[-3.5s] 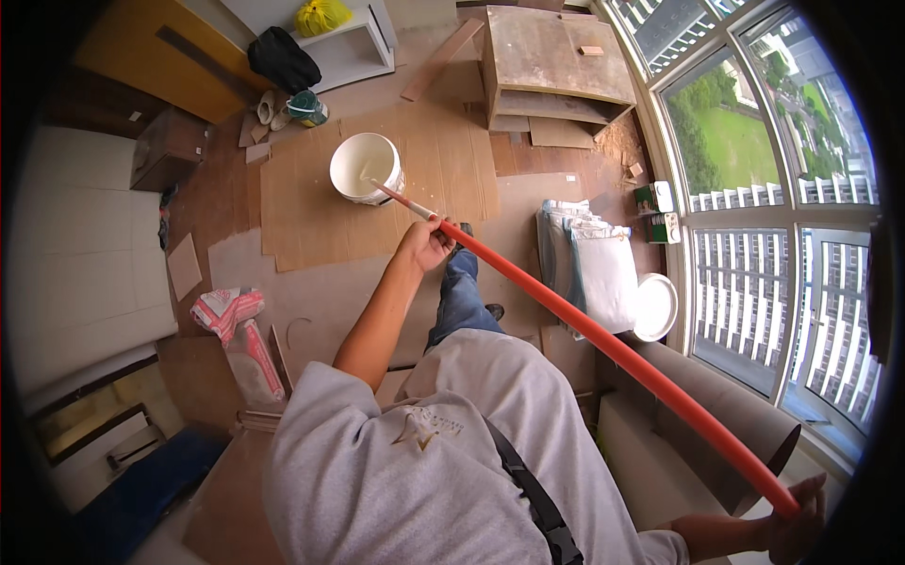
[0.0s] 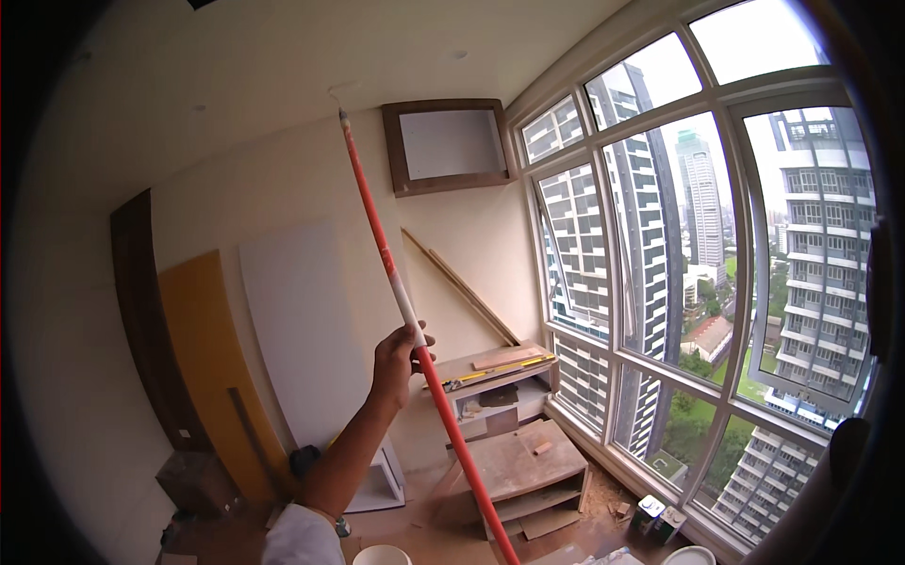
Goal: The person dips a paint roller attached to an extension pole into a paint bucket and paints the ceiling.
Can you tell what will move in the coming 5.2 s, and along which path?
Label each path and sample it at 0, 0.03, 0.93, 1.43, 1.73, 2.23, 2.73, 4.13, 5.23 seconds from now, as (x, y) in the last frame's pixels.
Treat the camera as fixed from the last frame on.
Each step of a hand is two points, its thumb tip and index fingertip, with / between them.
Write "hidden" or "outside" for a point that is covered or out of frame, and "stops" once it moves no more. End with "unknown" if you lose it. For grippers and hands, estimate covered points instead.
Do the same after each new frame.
paint roller on red extension pole: (421, 350) (420, 351) (386, 335) (362, 288) (362, 278) (443, 303) (495, 305) (587, 285) (664, 244)
left hand: (414, 325)/(428, 326) (409, 325)/(423, 325) (328, 329)/(339, 329) (320, 309)/(333, 311) (328, 300)/(344, 301) (410, 329)/(425, 321) (472, 332)/(485, 322) (599, 321)/(606, 317) (666, 253)/(668, 250)
right hand: outside outside outside outside outside outside outside outside (677, 516)/(678, 521)

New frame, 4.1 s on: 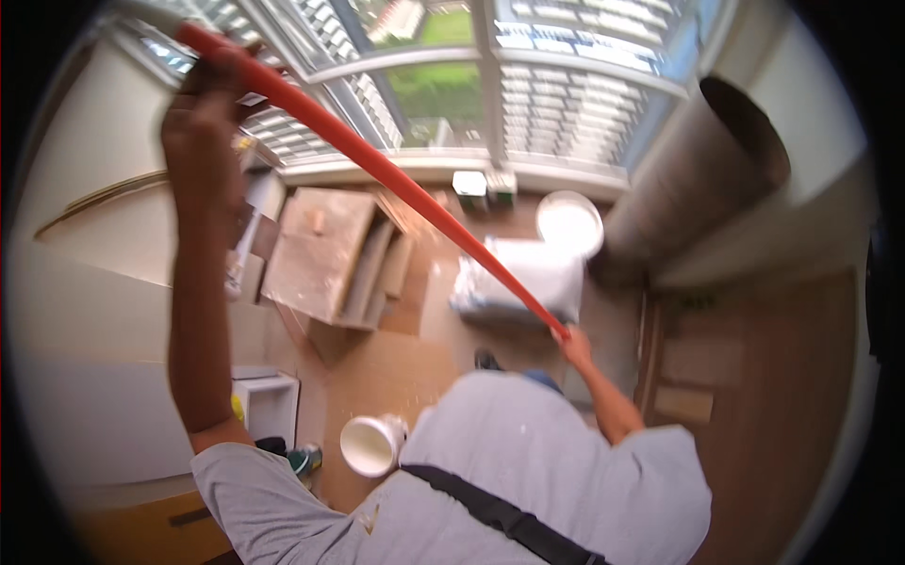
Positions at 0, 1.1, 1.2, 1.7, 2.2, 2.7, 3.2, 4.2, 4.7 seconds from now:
paint roller on red extension pole: (198, 40) outside outside hidden hidden hidden hidden hidden hidden
left hand: (232, 60)/(246, 44) outside outside outside unknown
right hand: (553, 327)/(562, 333) (524, 191)/(529, 195) (512, 180)/(516, 181) (479, 100)/(490, 113) (488, 67)/(495, 75) (496, 42)/(503, 51) (519, 38)/(526, 48) (601, 85)/(601, 100) (576, 55)/(579, 68)

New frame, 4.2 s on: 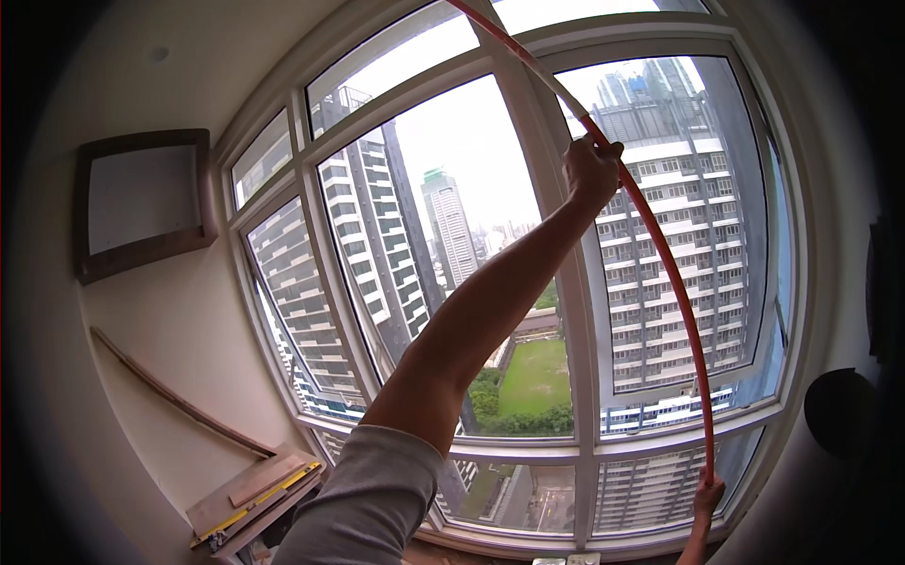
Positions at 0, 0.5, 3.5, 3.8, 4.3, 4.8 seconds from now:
paint roller on red extension pole: (590, 124) (502, 129) (368, 259) (388, 208) (419, 186) (426, 171)
left hand: (618, 143)/(609, 149) (523, 137)/(521, 143) (359, 234)/(360, 222) (425, 214)/(422, 207) (443, 193)/(443, 190) (435, 177)/(441, 184)
right hand: (705, 463)/(704, 478) (681, 442)/(683, 455) (534, 502)/(536, 515) (582, 480)/(580, 492) (607, 467)/(604, 477) (606, 463)/(606, 471)

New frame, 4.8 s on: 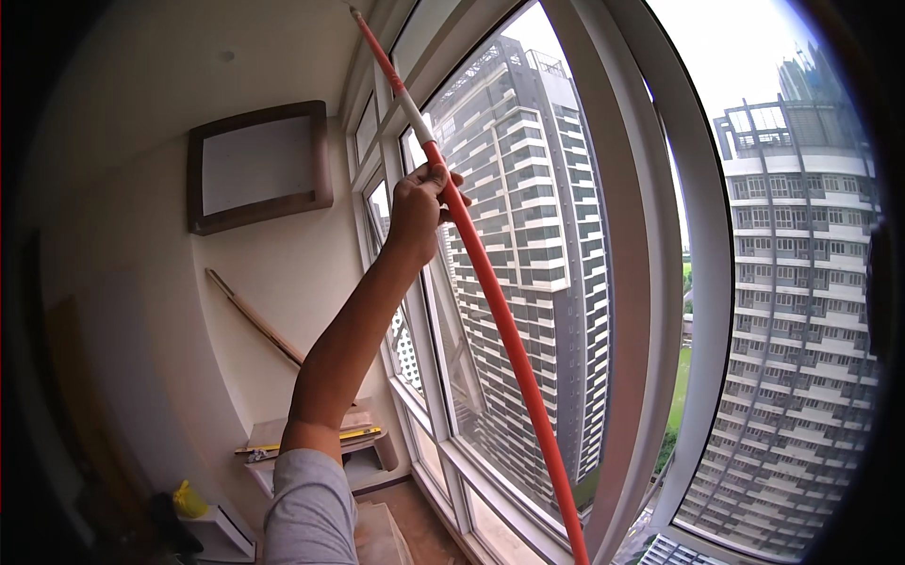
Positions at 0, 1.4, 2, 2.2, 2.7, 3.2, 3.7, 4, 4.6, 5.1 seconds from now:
paint roller on red extension pole: (433, 151) (484, 142) (594, 112) (641, 100) (659, 123) (536, 134) (451, 148) (424, 152) (548, 123) (697, 104)
left hand: (438, 161)/(455, 170) (503, 155)/(517, 168) (663, 132)/(672, 159) (727, 136)/(725, 159) (766, 187)/(747, 190) (580, 160)/(587, 172) (467, 159)/(479, 166) (438, 159)/(450, 166) (580, 150)/(588, 159) (784, 174)/(749, 133)
right hand: outside outside outside outside outside outside outside (587, 564)/outside outside outside

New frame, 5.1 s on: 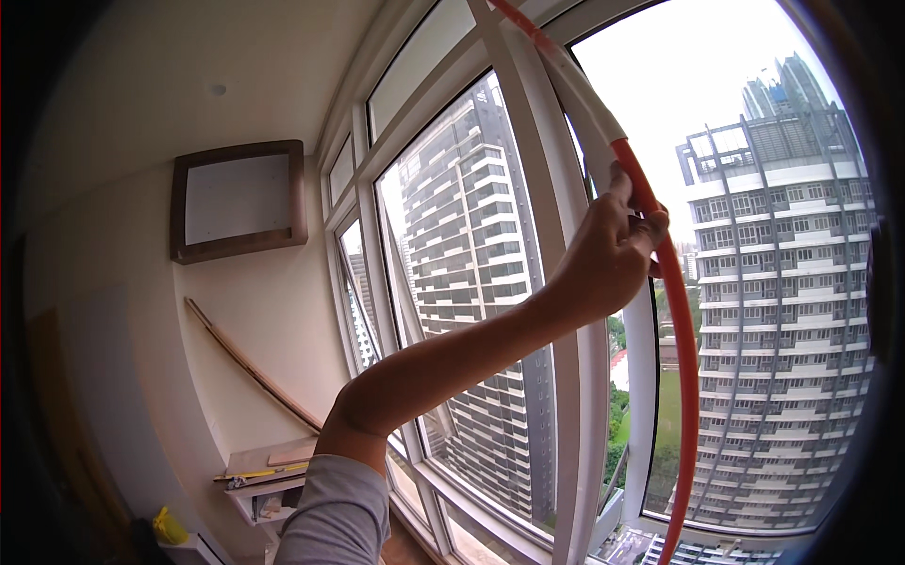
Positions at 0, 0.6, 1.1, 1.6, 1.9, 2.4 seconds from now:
paint roller on red extension pole: (625, 153) (566, 179) (468, 201) (406, 192) (381, 193) (487, 175)
left hand: (664, 208)/(646, 180) (607, 242)/(583, 200) (490, 239)/(494, 227) (419, 209)/(427, 207) (393, 206)/(402, 203) (508, 199)/(518, 200)

